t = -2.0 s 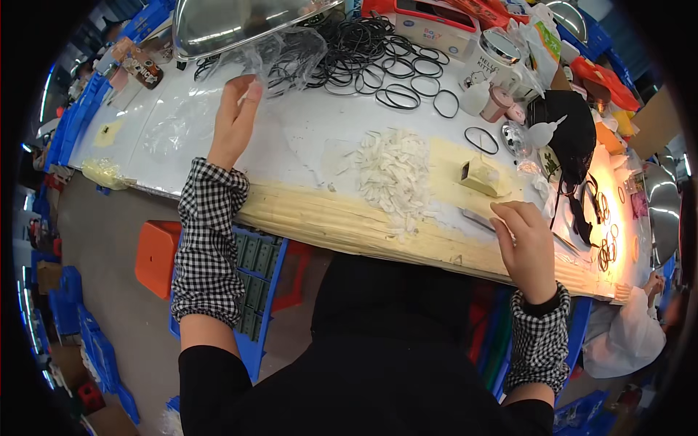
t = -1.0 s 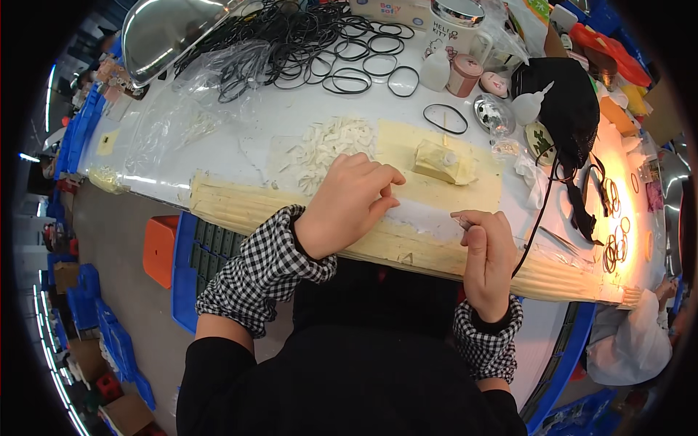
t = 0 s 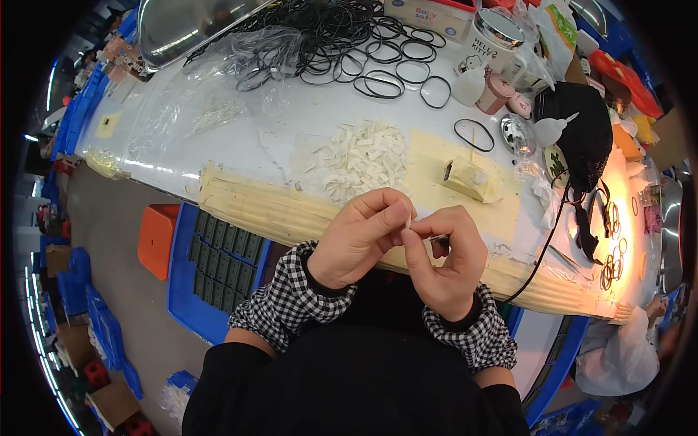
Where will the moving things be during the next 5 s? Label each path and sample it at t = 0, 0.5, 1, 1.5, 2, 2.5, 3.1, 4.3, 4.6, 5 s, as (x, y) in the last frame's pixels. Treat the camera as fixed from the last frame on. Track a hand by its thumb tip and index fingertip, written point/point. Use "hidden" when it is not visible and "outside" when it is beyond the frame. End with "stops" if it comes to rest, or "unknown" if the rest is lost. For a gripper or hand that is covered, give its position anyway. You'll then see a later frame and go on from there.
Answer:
metal craft blade: (438, 239) (426, 230) (411, 225) (409, 225) (409, 226) (406, 227) (418, 217) (426, 223) (409, 228) (405, 230)
small white plastic piece: (409, 221) (400, 222) (395, 225) (394, 224) (393, 227) (391, 227) hidden hidden hidden hidden
small white plastic piece: hidden hidden hidden hidden hidden hidden hidden (391, 216) (390, 227) (390, 231)
left hand: (396, 201)/(404, 212) (389, 199)/(401, 218) (385, 201)/(403, 219) (386, 203)/(403, 221) (385, 205)/(402, 222) (384, 205)/(399, 225) (322, 182)/(340, 187) (377, 201)/(387, 213) (380, 203)/(392, 221) (381, 208)/(388, 226)
right hand: (408, 233)/(415, 225) (407, 235)/(425, 231) (384, 236)/(419, 227) (383, 235)/(417, 229) (382, 238)/(417, 229) (380, 239)/(416, 232) (414, 224)/(417, 216) (390, 229)/(407, 214) (381, 245)/(417, 233) (380, 246)/(413, 233)

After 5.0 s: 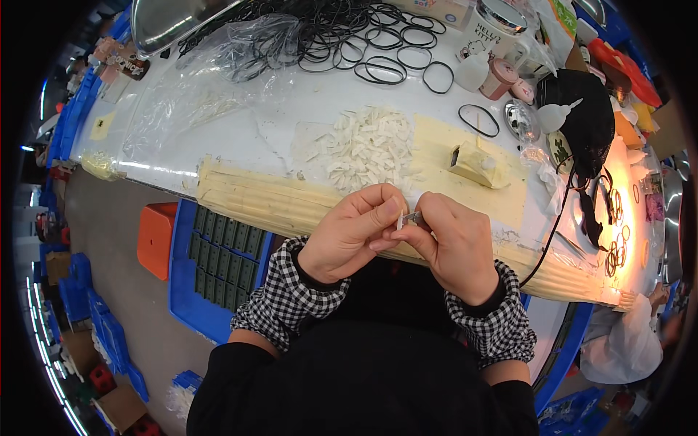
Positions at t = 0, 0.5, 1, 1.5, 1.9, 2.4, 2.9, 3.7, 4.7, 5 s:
metal craft blade: (416, 218) (413, 222) (413, 226) (414, 224) (446, 199) (426, 200) (428, 200) (438, 204) (416, 228) (416, 227)
small white plastic piece: (400, 220) (399, 224) (398, 226) (400, 224) (369, 195) hidden hidden hidden hidden hidden
small white plastic piece: hidden hidden hidden hidden hidden hidden hidden (405, 205) (402, 230) (400, 232)
left hand: (390, 196)/(398, 215) (391, 203)/(393, 220) (392, 204)/(392, 222) (393, 202)/(391, 221) (360, 177)/(370, 185) (354, 173)/(371, 176) (366, 179)/(379, 177) (391, 186)/(402, 202) (401, 206)/(393, 229) (400, 207)/(394, 229)
right hand: (390, 236)/(423, 221) (390, 238)/(418, 223) (390, 241)/(421, 227) (391, 239)/(420, 226) (433, 203)/(442, 196) (425, 205)/(425, 190) (430, 204)/(428, 189) (403, 224)/(424, 209) (397, 245)/(424, 228) (397, 244)/(422, 228)

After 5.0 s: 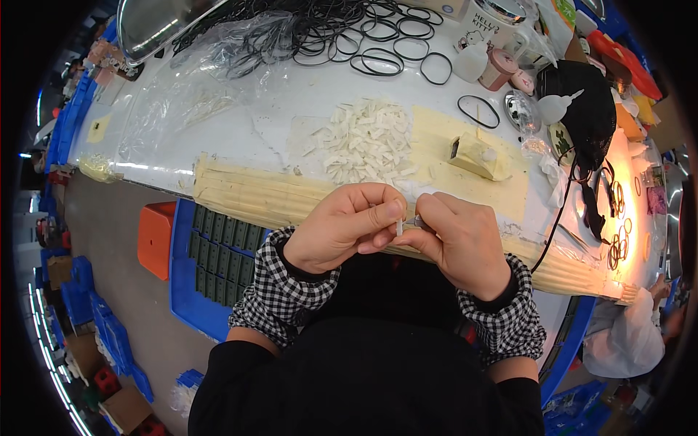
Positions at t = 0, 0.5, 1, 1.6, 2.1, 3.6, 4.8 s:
metal craft blade: (416, 221) (413, 226) (413, 224) (454, 194) (424, 199) (439, 226) (450, 237)
small white plastic piece: (399, 227) (398, 228) (397, 228) (376, 199) (374, 195) hidden hidden
left hand: (398, 200)/(393, 223) (396, 203)/(395, 223) (397, 205)/(399, 224) (367, 180)/(377, 191) (369, 177)/(369, 184) (349, 169)/(367, 173) (397, 189)/(405, 202)
right hand: (397, 239)/(422, 222) (395, 243)/(425, 226) (395, 241)/(426, 225) (432, 204)/(447, 192) (423, 207)/(422, 190) (443, 215)/(436, 200) (409, 220)/(422, 204)

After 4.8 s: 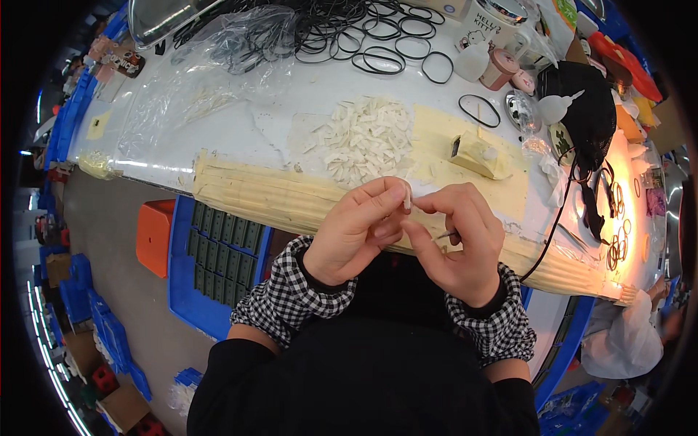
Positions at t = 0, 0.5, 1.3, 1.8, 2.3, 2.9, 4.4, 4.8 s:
metal craft blade: (452, 235) (424, 213) (422, 219) (421, 220) (422, 217) (422, 222) (432, 212) (420, 217)
small white plastic piece: (407, 197) (409, 213) (409, 218) (408, 218) (407, 219) (406, 220) (403, 209) (403, 219)
left hand: (398, 187)/(407, 200) (401, 196)/(408, 211) (401, 203)/(406, 216) (400, 201)/(405, 214) (399, 201)/(403, 215) (399, 204)/(401, 216) (395, 192)/(400, 209) (396, 198)/(401, 216)
right hand: (411, 218)/(424, 202) (402, 227)/(432, 216) (402, 234)/(424, 221) (400, 234)/(427, 220) (399, 234)/(426, 217) (403, 236)/(428, 221) (403, 234)/(433, 218) (400, 232)/(427, 220)

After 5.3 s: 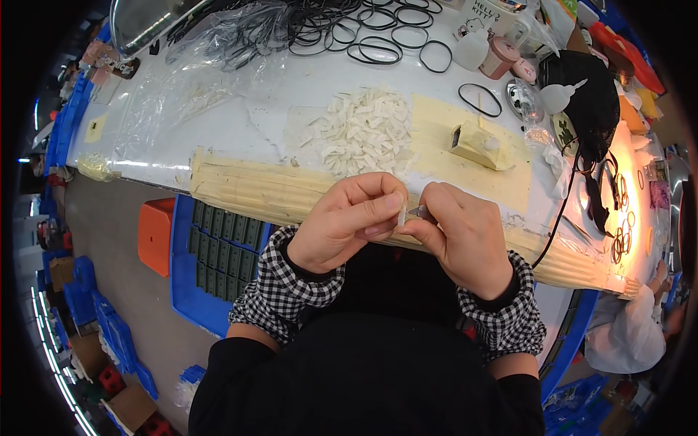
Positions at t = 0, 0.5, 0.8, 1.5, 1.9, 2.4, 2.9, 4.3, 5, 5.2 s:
metal craft blade: (420, 211) (420, 214) (419, 215) (437, 187) (438, 186) (452, 198) (446, 205) (418, 212) stops
small white plastic piece: (401, 216) (401, 218) (401, 218) (369, 176) hidden hidden hidden hidden hidden hidden
small white plastic piece: hidden hidden hidden hidden hidden (413, 192) (410, 191) (402, 215) stops
left hand: (395, 195)/(397, 213) (395, 195)/(398, 209) (395, 199)/(395, 212) (360, 160)/(380, 159) (375, 169)/(391, 161) (399, 184)/(405, 189) (395, 179)/(403, 191) (394, 193)/(397, 210) stops
right hand: (399, 227)/(427, 213) (398, 231)/(427, 214) (399, 231)/(430, 217) (444, 191)/(440, 181) (446, 189)/(442, 178) (417, 200)/(424, 194) (412, 199)/(421, 194) (397, 228)/(427, 213) (397, 232)/(431, 215) (396, 234)/(432, 216)

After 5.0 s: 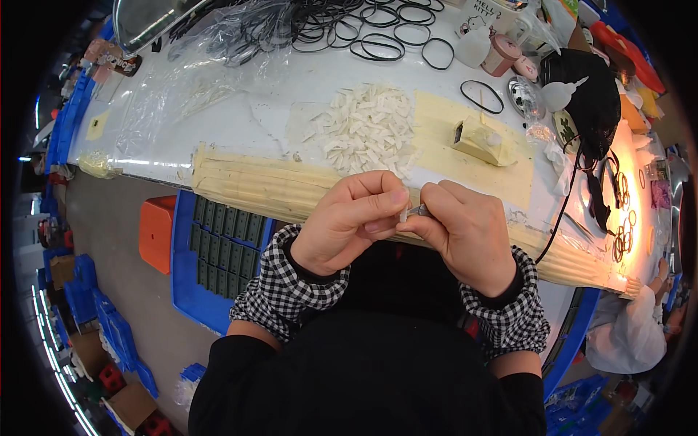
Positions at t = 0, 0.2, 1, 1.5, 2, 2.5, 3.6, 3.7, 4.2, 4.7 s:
metal craft blade: (420, 210) (419, 211) (426, 176) (413, 199) (460, 178) (433, 197) (425, 201) (425, 198) (439, 200) (418, 202)
left hand: (397, 188)/(395, 206) (396, 188)/(396, 206) (348, 148)/(366, 150) (346, 147)/(366, 141) (394, 161)/(407, 152) (369, 152)/(380, 150) (396, 180)/(405, 198) (395, 180)/(403, 195) (390, 173)/(398, 192) (390, 175)/(397, 198)
right hand: (400, 226)/(434, 210) (399, 228)/(435, 211) (429, 181)/(428, 170) (419, 192)/(414, 181) (428, 177)/(430, 169) (430, 194)/(429, 183) (396, 225)/(431, 206) (400, 216)/(430, 203) (406, 210)/(412, 211) (392, 221)/(426, 203)

